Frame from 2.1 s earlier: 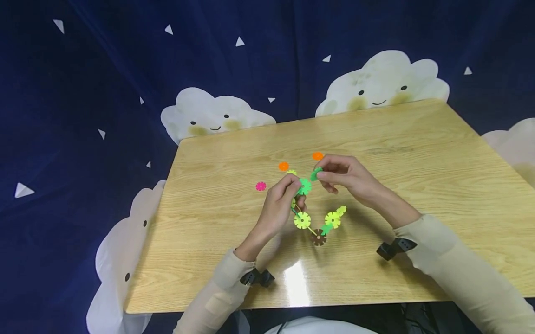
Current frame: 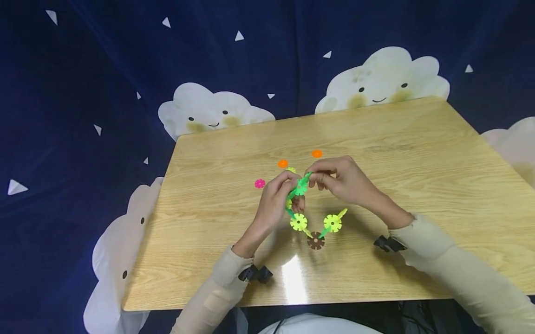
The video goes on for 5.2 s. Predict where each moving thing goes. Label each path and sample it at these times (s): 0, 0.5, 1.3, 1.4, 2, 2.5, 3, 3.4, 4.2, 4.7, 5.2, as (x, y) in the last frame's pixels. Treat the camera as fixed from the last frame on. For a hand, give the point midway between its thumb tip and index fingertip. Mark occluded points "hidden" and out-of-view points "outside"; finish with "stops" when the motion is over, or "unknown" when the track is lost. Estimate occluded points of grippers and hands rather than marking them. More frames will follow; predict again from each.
green plastic flower disc: (306, 178) (300, 178) (298, 177) (297, 177) (296, 179) (293, 178) (298, 178) (297, 178) (298, 180) hidden hidden
orange plastic flower disc: (317, 154) (317, 154) (317, 154) (317, 154) (316, 154) (316, 156) (316, 167) (309, 168) (305, 167) (302, 172) (298, 177)
right hand: (311, 179) (303, 179) (321, 144) (322, 144) (322, 149) (319, 157) (317, 164) (308, 166) (306, 165) (303, 171) (298, 177)

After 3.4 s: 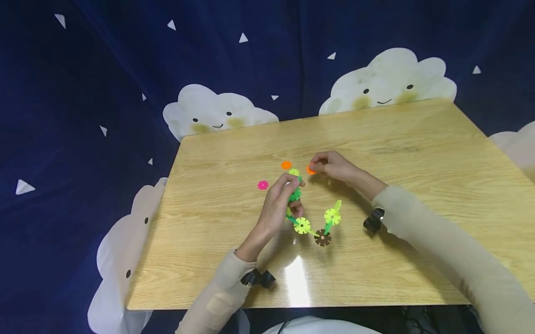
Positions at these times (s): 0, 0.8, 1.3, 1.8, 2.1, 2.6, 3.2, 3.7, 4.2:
chain of interlocked plastic flower discs: (302, 225) (302, 225) (302, 227) (297, 229) (299, 230) (300, 224) (297, 221) (290, 221) (284, 223)
orange plastic flower disc: (312, 170) (308, 169) (304, 174) (301, 179) (293, 179) (284, 179) (277, 175) (267, 176) (259, 180)
left hand: (303, 182) (304, 182) (304, 184) (299, 187) (294, 189) (288, 181) (280, 178) (271, 180) (265, 183)
right hand: (312, 167) (308, 167) (306, 173) (300, 179) (294, 179) (289, 170) (301, 165) (305, 164) (295, 171)

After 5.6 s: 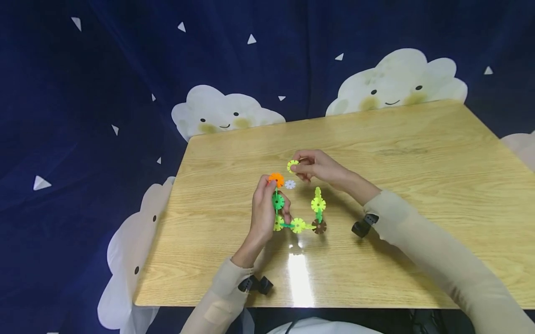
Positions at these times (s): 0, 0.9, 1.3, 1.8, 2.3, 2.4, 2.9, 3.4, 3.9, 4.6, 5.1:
chain of interlocked plastic flower discs: (298, 225) (297, 227) (298, 225) (299, 223) (308, 221) (310, 220) (312, 213) (305, 214) (297, 218) stops
orange plastic flower disc: (276, 180) (274, 181) (272, 181) (271, 181) (275, 181) (276, 181) (277, 179) (267, 184) (262, 184) stops
yellow-green plastic flower disc: (293, 166) (285, 170) (284, 174) (283, 178) (286, 178) (286, 177) (285, 175) (279, 177) (274, 179) stops
right hand: (295, 169) (288, 169) (288, 174) (288, 181) (294, 179) (297, 178) (299, 177) (284, 181) (291, 158) (295, 181) (294, 188)

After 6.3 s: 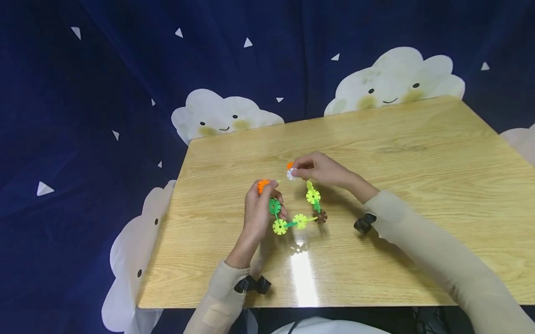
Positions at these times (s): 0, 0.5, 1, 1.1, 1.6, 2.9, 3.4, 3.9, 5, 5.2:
chain of interlocked plastic flower discs: (300, 221) (302, 221) (302, 220) (303, 222) (304, 221) (303, 210) (305, 216) (307, 218) stops
orange plastic flower disc: (263, 186) (263, 185) (264, 184) (265, 185) (265, 184) (258, 195) (260, 197) stops
white plastic flower disc: (292, 173) (293, 170) (288, 175) (287, 177) (285, 177) (274, 183) (277, 185) (280, 187) stops
right hand: (295, 175) (293, 166) (290, 173) (289, 174) (286, 176) (279, 166) (290, 152) (296, 161) (300, 176) (298, 177)

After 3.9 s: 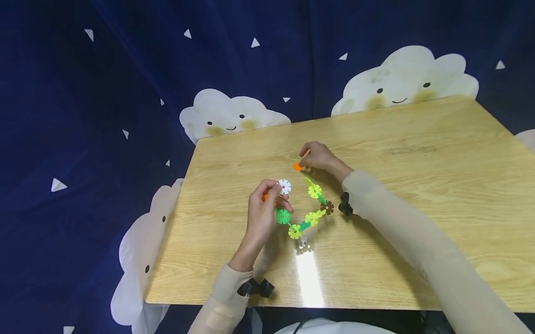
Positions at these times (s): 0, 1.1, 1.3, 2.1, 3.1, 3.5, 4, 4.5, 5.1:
chain of interlocked plastic flower discs: (312, 219) (313, 220) (314, 221) (316, 221) (317, 218) (317, 219) (317, 220) (321, 217) (319, 210)
orange plastic flower disc: (266, 198) (266, 198) (268, 199) (270, 198) (269, 197) (269, 197) (267, 197) (270, 199) (278, 209)
orange plastic flower disc: (298, 167) (298, 172) (299, 175) (301, 177) (298, 173) (296, 177) (292, 180) (290, 178) (282, 178)
right hand: (302, 161) (306, 177) (304, 177) (302, 172) (300, 172) (299, 175) (297, 179) (293, 176) (284, 181)

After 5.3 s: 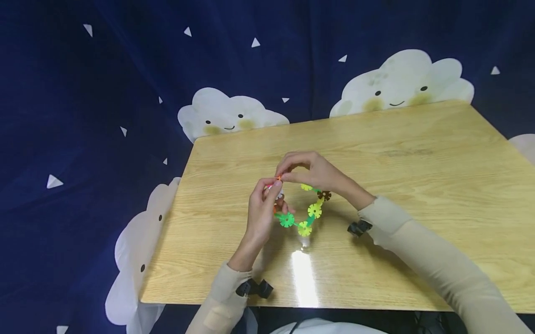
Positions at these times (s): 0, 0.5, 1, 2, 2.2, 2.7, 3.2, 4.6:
chain of interlocked plastic flower discs: (314, 211) (304, 206) (302, 207) (313, 211) (315, 210) (317, 211) (320, 213) (325, 218)
orange plastic flower disc: (276, 209) (264, 204) (261, 206) (271, 207) (272, 207) (275, 207) (278, 208) hidden
white plastic flower disc: (280, 195) (268, 190) (265, 190) (275, 190) (277, 190) (280, 191) stops
orange plastic flower disc: (278, 178) (269, 174) (267, 175) (277, 175) (279, 175) (281, 175) (286, 177) (287, 181)
pink plastic flower disc: (270, 186) (270, 186) (270, 186) (283, 192) (285, 194) (295, 174) (303, 159) (299, 175)
left hand: (283, 181) (272, 177) (270, 179) (280, 180) (282, 179) (284, 180) (288, 180) (292, 182)
right hand: (282, 175) (294, 151) (286, 171) (278, 193) (283, 195) (297, 173) (300, 156) (295, 171)

